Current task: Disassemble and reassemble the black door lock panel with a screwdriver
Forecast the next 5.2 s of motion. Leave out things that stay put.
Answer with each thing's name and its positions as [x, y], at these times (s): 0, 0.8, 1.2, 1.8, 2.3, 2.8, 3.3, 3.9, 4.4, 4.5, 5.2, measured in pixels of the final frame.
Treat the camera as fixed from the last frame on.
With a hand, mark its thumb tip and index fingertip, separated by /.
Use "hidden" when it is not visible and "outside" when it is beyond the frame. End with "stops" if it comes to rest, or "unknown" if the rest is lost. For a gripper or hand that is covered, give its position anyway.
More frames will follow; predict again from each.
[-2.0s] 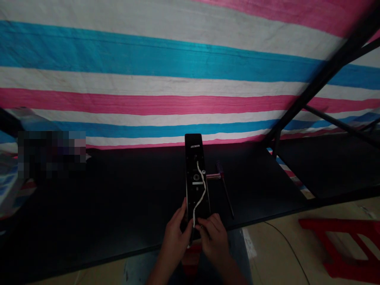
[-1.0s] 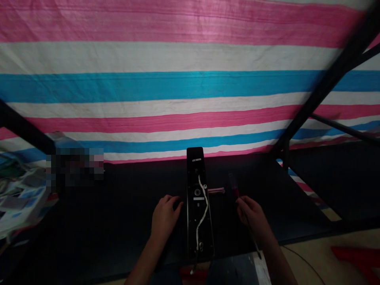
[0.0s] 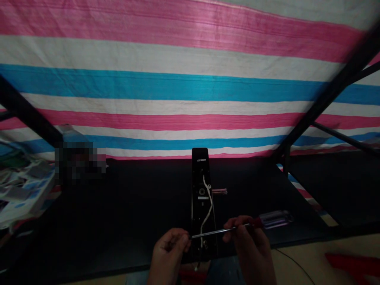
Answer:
screwdriver with purple and red handle: [248, 225] [248, 227] [251, 230] [236, 212] [225, 199] [219, 196] [221, 195] [246, 208] [248, 213] [247, 213] [241, 194]
left hand: [188, 234]/[186, 237] [191, 238]/[189, 242] [186, 245]/[182, 248] [182, 219]/[185, 216] [196, 207]/[192, 195] [196, 207]/[191, 195] [196, 208]/[192, 195] [187, 213]/[191, 211] [194, 227]/[191, 227] [194, 232]/[191, 233] [195, 210]/[190, 198]
right hand: [240, 225]/[236, 225] [244, 228]/[240, 227] [246, 232]/[241, 232] unknown

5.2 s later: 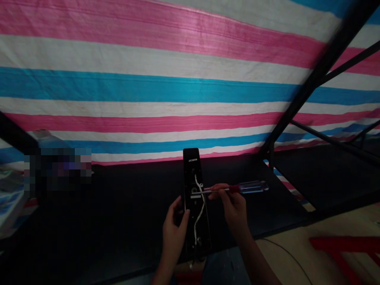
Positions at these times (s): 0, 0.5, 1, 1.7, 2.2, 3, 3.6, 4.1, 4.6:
screwdriver with purple and red handle: [229, 189] [212, 182] [206, 182] [186, 177] [186, 179] [184, 175] [188, 173] [234, 190] [242, 215]
left hand: [188, 210]/[182, 199] [191, 212]/[185, 199] [191, 212]/[185, 199] [191, 212]/[185, 199] [191, 212]/[185, 200] [191, 212]/[185, 200] [191, 212]/[185, 200] [169, 209]/[170, 203] [175, 203]/[177, 203]
right hand: [220, 190]/[212, 194] [203, 184]/[197, 192] [198, 185]/[193, 188] [181, 185]/[178, 188] [178, 186]/[181, 188] [181, 181]/[179, 181] [180, 180]/[182, 181] [228, 188]/[223, 194] [240, 214]/[235, 216]

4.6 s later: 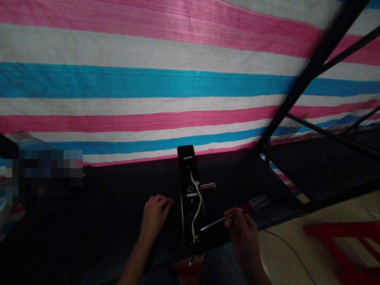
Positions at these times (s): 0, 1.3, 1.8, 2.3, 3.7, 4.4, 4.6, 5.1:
screwdriver with purple and red handle: [239, 211] [237, 232] [231, 209] [223, 138] [191, 130] stops
left hand: [171, 202]/[174, 202] [176, 234]/[172, 234] [186, 228]/[181, 230] [182, 162]/[177, 160] [188, 158]/[185, 158] stops
right hand: [236, 211]/[232, 213] [226, 237]/[218, 233] [231, 206]/[224, 209] [215, 138]/[211, 144] [186, 134]/[186, 137] [189, 132]/[189, 134] [185, 133]/[188, 131] [186, 129]/[189, 130]

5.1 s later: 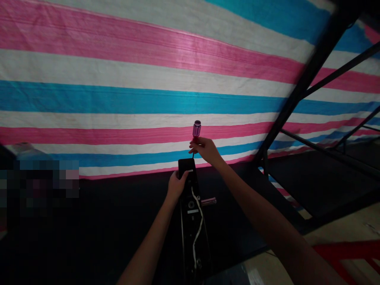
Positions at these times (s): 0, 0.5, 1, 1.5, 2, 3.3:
screwdriver with purple and red handle: [195, 142] [192, 146] [192, 149] [207, 158] [215, 193] [214, 192]
left hand: [188, 171]/[185, 171] [186, 173]/[185, 169] [187, 181]/[182, 171] [180, 192]/[181, 185] [185, 214]/[181, 200] [184, 209]/[180, 199]
right hand: [189, 143]/[191, 143] [191, 142]/[195, 146] [192, 146]/[194, 149] [212, 151]/[214, 154] [217, 186]/[221, 193] [213, 190]/[213, 193]

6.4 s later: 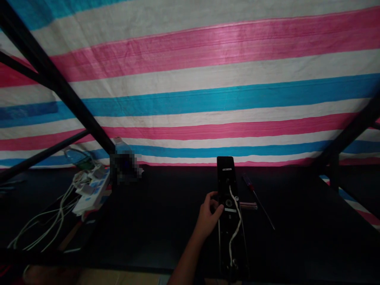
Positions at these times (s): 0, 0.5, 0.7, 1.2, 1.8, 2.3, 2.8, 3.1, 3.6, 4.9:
screwdriver with purple and red handle: [257, 199] [257, 199] [257, 199] [254, 202] [255, 200] [258, 201] [263, 200] [264, 201] [265, 201] [260, 202]
left hand: [221, 206]/[217, 195] [220, 205]/[216, 195] [221, 205]/[217, 195] [221, 207]/[218, 197] [214, 192]/[217, 190] [217, 195]/[219, 194] stops

